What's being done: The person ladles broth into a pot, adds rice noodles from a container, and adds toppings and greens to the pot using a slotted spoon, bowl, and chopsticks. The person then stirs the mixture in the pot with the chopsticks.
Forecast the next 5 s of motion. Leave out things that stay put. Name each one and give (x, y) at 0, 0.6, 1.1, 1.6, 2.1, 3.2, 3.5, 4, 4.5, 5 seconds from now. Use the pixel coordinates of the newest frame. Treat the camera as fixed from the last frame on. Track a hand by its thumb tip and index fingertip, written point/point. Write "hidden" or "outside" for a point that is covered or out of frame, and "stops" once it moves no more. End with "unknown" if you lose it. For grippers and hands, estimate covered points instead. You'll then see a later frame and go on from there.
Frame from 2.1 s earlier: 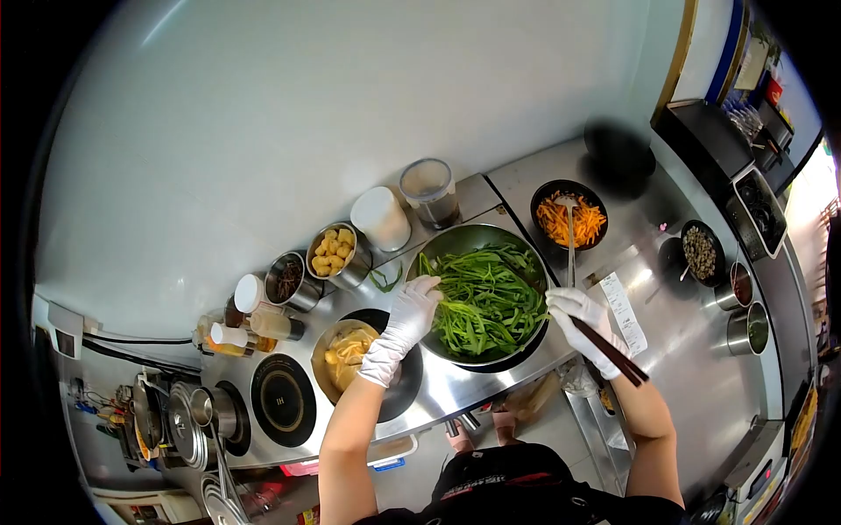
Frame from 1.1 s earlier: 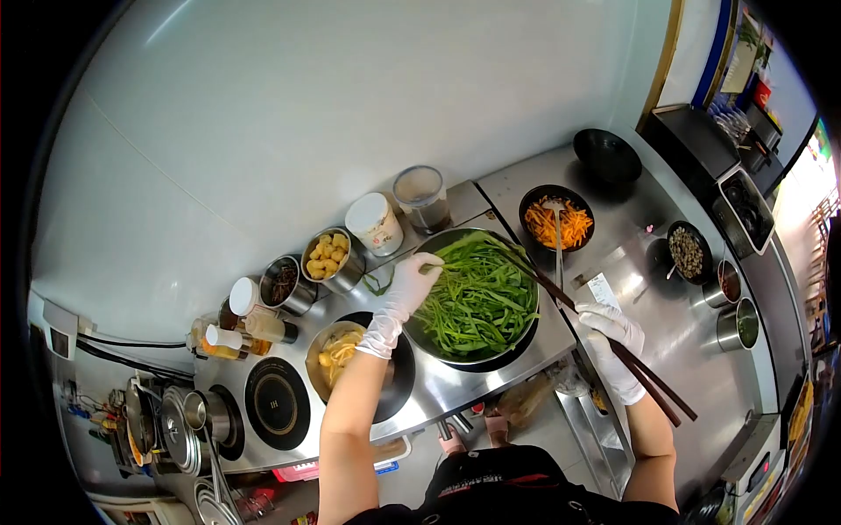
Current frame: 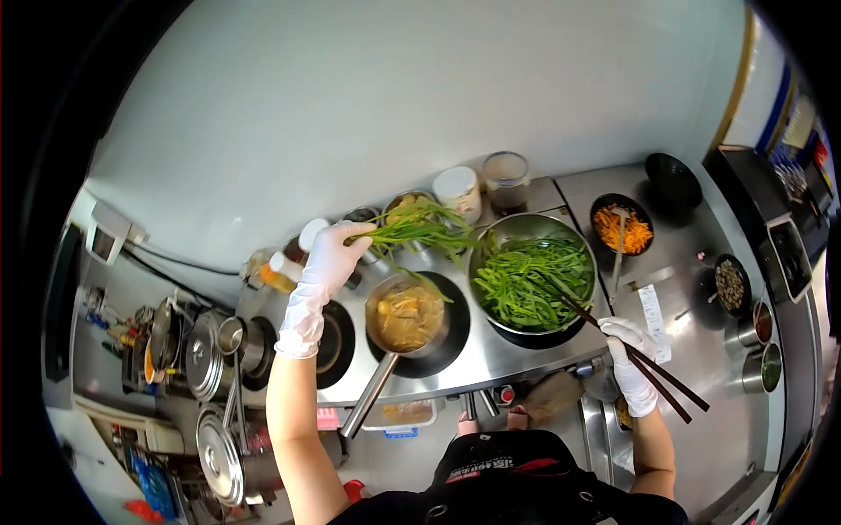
pair of long dark wooden chopsticks: (615, 336) (567, 355) (562, 360) (465, 350) (466, 357) (450, 335) (450, 326) (437, 336) (452, 332) (457, 326)
handful of leafy greens: (414, 230) (404, 307) (417, 325) (370, 323) (398, 320) (375, 328) (380, 328) (365, 327) stops
left hand: (368, 237)/(372, 225) (373, 323)/(374, 321) (405, 310)/(410, 298) (325, 311)/(329, 303) (311, 392)/(314, 384) (315, 413)/(316, 405) (312, 414)/(314, 406) (310, 417)/(311, 409) (315, 416)/(318, 408) (317, 412)/(320, 406)
right hand: (605, 340)/(605, 330) (560, 355)/(560, 347) (553, 360)/(554, 350) (458, 355)/(452, 344) (449, 353)/(445, 347) (436, 338)/(431, 333) (438, 325)/(433, 321) (423, 338)/(421, 335) (440, 334)/(439, 331) (444, 326)/(439, 323)

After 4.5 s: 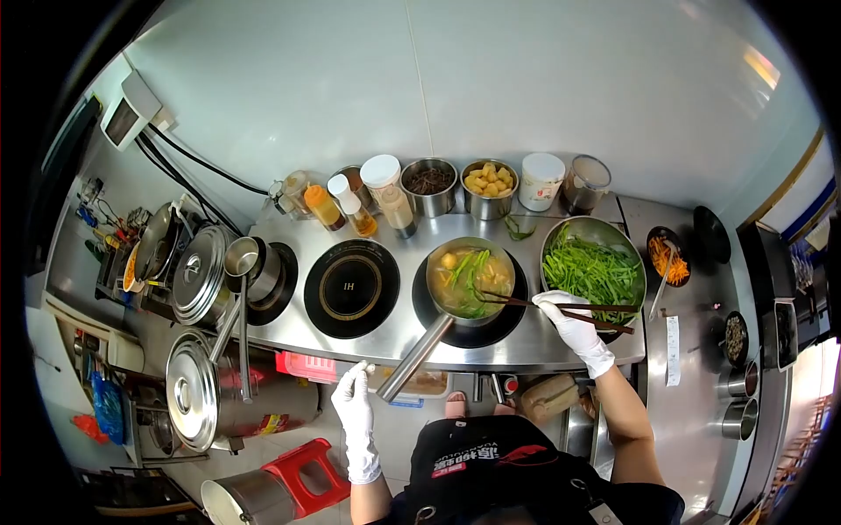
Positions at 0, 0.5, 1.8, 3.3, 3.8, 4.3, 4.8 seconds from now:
pair of long dark wooden chopsticks: (555, 307) (568, 302) (584, 306) (578, 340) (532, 328) (550, 304) (527, 297)
handful of leafy greens: (468, 278) (470, 278) (475, 279) (492, 278) (477, 278) (470, 282) (462, 280)
left hand: (360, 372)/(364, 363) (365, 368)/(368, 360) (367, 363)/(369, 355) (393, 343)/(395, 336) (401, 353)/(403, 346) (381, 359)/(383, 351) (374, 367)/(377, 359)
right hand: (542, 306)/(540, 303) (555, 299)/(550, 296) (572, 299)/(569, 294) (567, 336)/(564, 328) (514, 326)/(513, 317) (534, 298)/(532, 294) (509, 296)/(505, 291)

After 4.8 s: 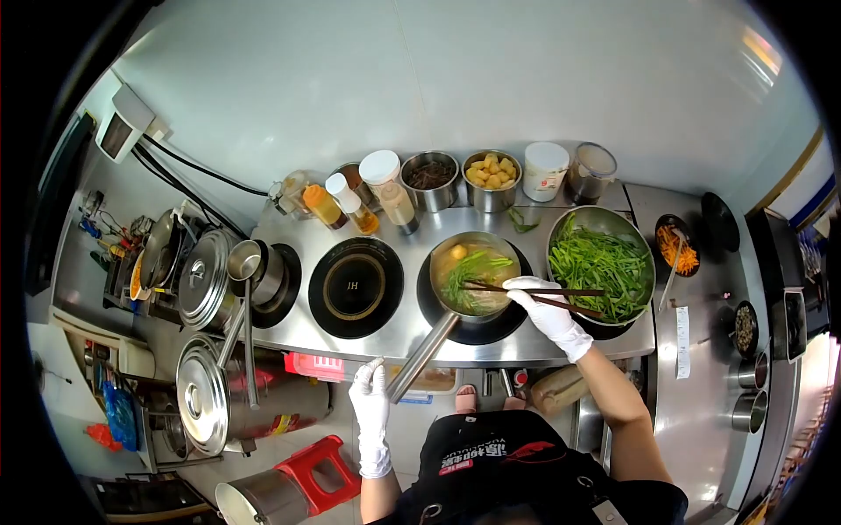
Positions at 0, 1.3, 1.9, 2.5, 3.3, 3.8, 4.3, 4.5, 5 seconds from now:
pair of long dark wooden chopsticks: (532, 294) (530, 287) (546, 292) (565, 323) (576, 311) (532, 292) (512, 291) stops
handful of leafy greens: (465, 278) (469, 280) (468, 284) (470, 302) (476, 299) (467, 286) (462, 278) stops
left hand: (379, 369)/(381, 361) (376, 379)/(378, 371) (432, 395)/(435, 396) (489, 367)/(501, 367) (465, 384)/(473, 385) (349, 382)/(356, 376) (346, 356)/(354, 350) (349, 350)/(358, 345) (357, 341)/(368, 338)
right hand: (514, 294)/(510, 289) (517, 285)/(514, 279) (531, 288)/(529, 281) (555, 318)/(548, 313) (568, 308)/(563, 297) (520, 290)/(517, 282) (502, 292)/(501, 282) stops

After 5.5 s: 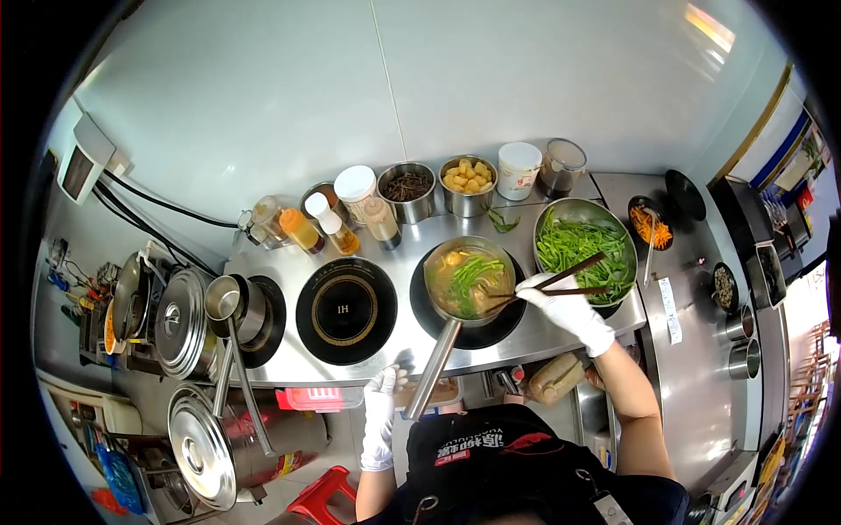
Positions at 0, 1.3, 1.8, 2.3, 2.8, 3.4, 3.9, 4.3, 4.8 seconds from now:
pair of long dark wooden chopsticks: (541, 289) (544, 307) (543, 308) (527, 303) (546, 291) (549, 293) (519, 292) (527, 346) (561, 312)
handful of leafy greens: (468, 277) (466, 292) (466, 294) (470, 279) stops
right hand: (521, 293)/(520, 290) (531, 303)/(529, 294) (530, 306)/(528, 299) (508, 303)/(503, 296) (535, 288)/(532, 282) (536, 288)/(534, 283) (515, 308)/(512, 299) (524, 340)/(520, 332) (538, 308)/(537, 299)

